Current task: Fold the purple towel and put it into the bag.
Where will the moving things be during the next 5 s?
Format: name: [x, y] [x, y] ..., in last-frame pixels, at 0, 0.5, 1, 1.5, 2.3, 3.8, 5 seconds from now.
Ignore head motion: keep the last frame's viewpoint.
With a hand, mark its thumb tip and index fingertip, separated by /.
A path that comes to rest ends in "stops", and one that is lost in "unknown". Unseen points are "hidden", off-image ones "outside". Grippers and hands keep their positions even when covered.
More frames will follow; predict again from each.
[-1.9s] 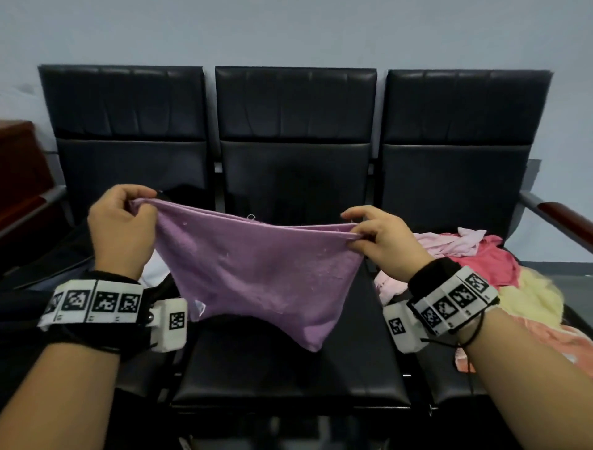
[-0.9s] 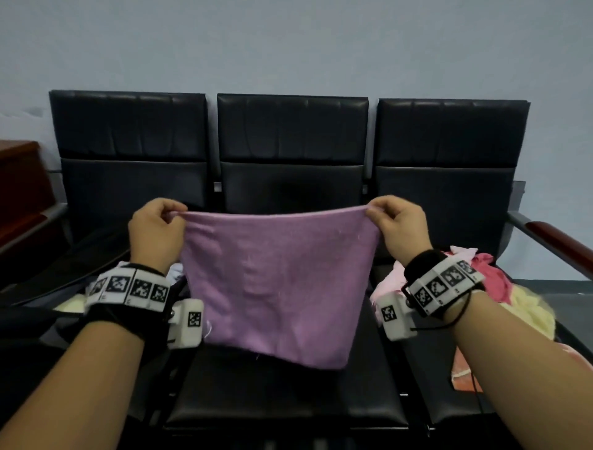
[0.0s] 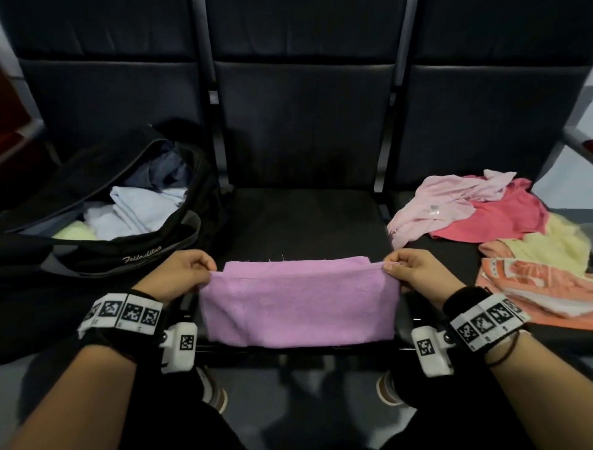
purple towel: [298, 302] [299, 291] [300, 292] [305, 287] [278, 287] [280, 277] [292, 300]
left hand: [205, 280]/[212, 274] [223, 257]/[230, 247] [229, 293]/[237, 288] [248, 281]/[258, 274] [254, 292]/[263, 268] [250, 304]/[259, 297] [261, 292]/[252, 290]
right hand: [383, 265]/[384, 271] [369, 252]/[372, 248] [367, 285]/[370, 284] [356, 268]/[353, 254] [302, 300]/[292, 283] [316, 297]/[312, 288] [318, 294]/[323, 291]

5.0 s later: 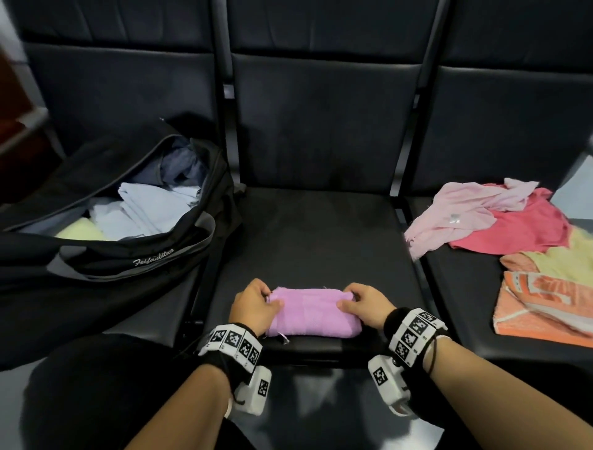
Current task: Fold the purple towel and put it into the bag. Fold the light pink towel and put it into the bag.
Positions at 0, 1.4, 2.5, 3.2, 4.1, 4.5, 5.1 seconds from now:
purple towel: [313, 312] [143, 220] [116, 218] stops
light pink towel: [461, 210] [461, 210] [461, 210] [461, 210] [503, 198] [488, 231] [354, 281]
left hand: [279, 301]/[269, 298] [112, 204]/[99, 204] [164, 193]/[169, 179] [421, 236]/[426, 230] [433, 203]/[444, 196] [455, 183]/[472, 179] [291, 262]/[297, 262]
right hand: [338, 304]/[343, 301] [140, 213]/[137, 200] [219, 198]/[208, 192] [469, 242]/[460, 228] [489, 241]/[481, 240] [470, 211]/[472, 181] [337, 245]/[335, 243]

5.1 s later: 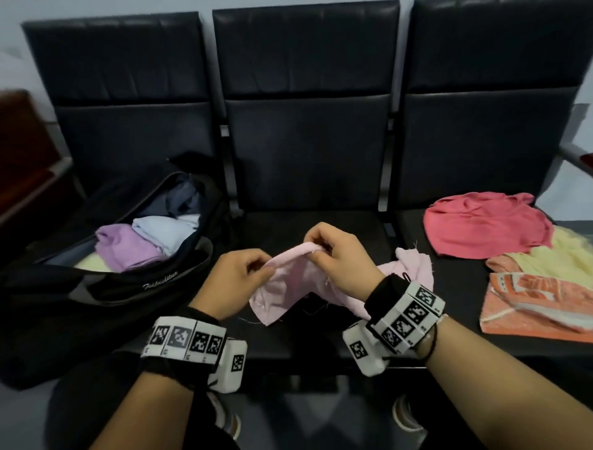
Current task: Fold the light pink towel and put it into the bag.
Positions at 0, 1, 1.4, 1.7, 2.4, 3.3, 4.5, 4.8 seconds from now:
light pink towel: [320, 280] [295, 300] [318, 313] [307, 303] [291, 290] [282, 322] [270, 294] [263, 285]
left hand: [272, 270]/[278, 270] [227, 262]/[242, 251] [324, 284]/[324, 282] [278, 254]/[283, 254] [252, 259]/[261, 238] [296, 274]/[292, 268] [234, 234]/[250, 222] [206, 225]/[219, 213]
right hand: [310, 252]/[306, 251] [334, 266]/[336, 275] [318, 272]/[315, 279] [328, 293]/[330, 298] [339, 274]/[324, 271] [301, 281]/[303, 281] [331, 325]/[337, 324] [341, 300]/[341, 296]

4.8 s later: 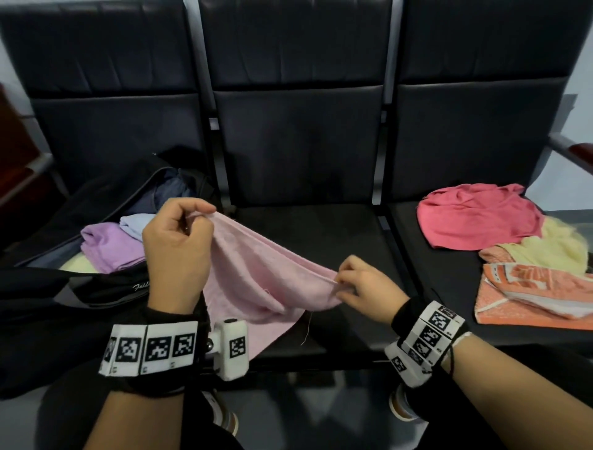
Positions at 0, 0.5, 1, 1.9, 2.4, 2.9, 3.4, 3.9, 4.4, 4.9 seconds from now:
light pink towel: [259, 283] [254, 254] [280, 256] [300, 293] [302, 300] [301, 298] [323, 301] [285, 300] stops
left hand: [198, 224]/[212, 211] [142, 200]/[154, 182] [150, 182]/[164, 169] [212, 291]/[223, 292] [222, 277]/[232, 272] [232, 283]/[231, 270] [248, 305]/[257, 307] [260, 285]/[269, 290] [259, 301]/[261, 276] [271, 312]/[285, 304]
right hand: [338, 296]/[338, 292] [362, 219]/[366, 216] [379, 166]/[378, 159] [376, 283]/[378, 284] [366, 264]/[367, 265] [361, 269]/[366, 266] [380, 284]/[386, 287] [284, 285]/[280, 277] [303, 310]/[295, 296] [311, 342]/[293, 334]

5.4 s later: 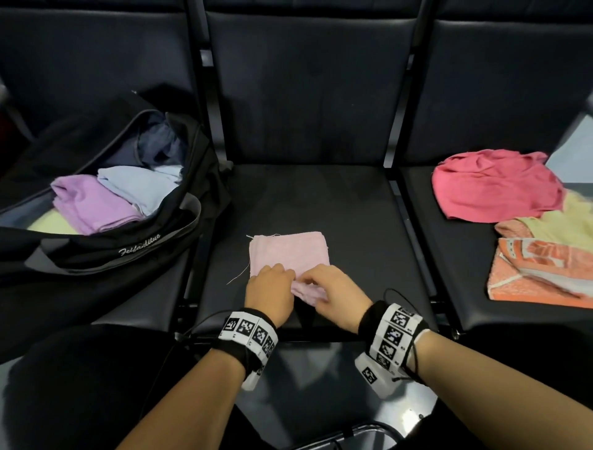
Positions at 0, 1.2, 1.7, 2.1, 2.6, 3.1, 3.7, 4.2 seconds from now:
light pink towel: [290, 263] [304, 273] [306, 279] [315, 282] [268, 237] [156, 209] [14, 167] [49, 227]
left hand: [285, 284]/[291, 280] [271, 268]/[266, 271] [272, 274]/[266, 266] [315, 295]/[316, 273] [273, 244]/[265, 225] [124, 218]/[118, 193] [3, 246]/[10, 251] [7, 247]/[17, 253]
right hand: [312, 298]/[300, 284] [330, 258]/[329, 249] [329, 266]/[333, 263] [316, 269]/[316, 255] [281, 245]/[282, 203] [152, 208]/[150, 183] [7, 165]/[19, 143] [38, 223]/[47, 219]

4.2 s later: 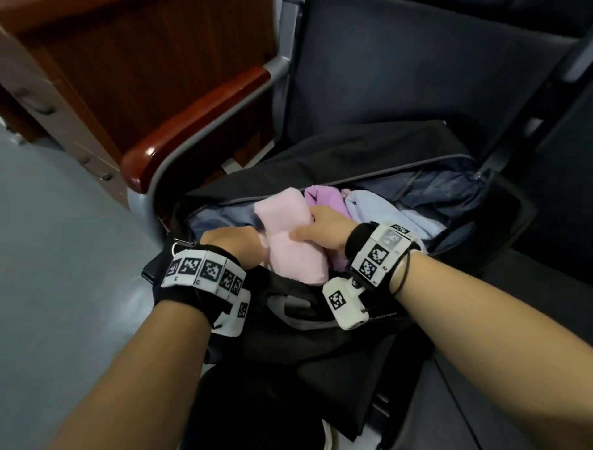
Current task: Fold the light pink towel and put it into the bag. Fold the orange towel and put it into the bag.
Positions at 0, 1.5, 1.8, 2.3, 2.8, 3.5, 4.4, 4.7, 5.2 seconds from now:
left hand: [256, 244]/[253, 245] [458, 291]/[457, 262] outside outside outside outside outside outside outside
right hand: [290, 234]/[293, 228] [538, 334]/[528, 281] outside outside outside outside outside outside outside

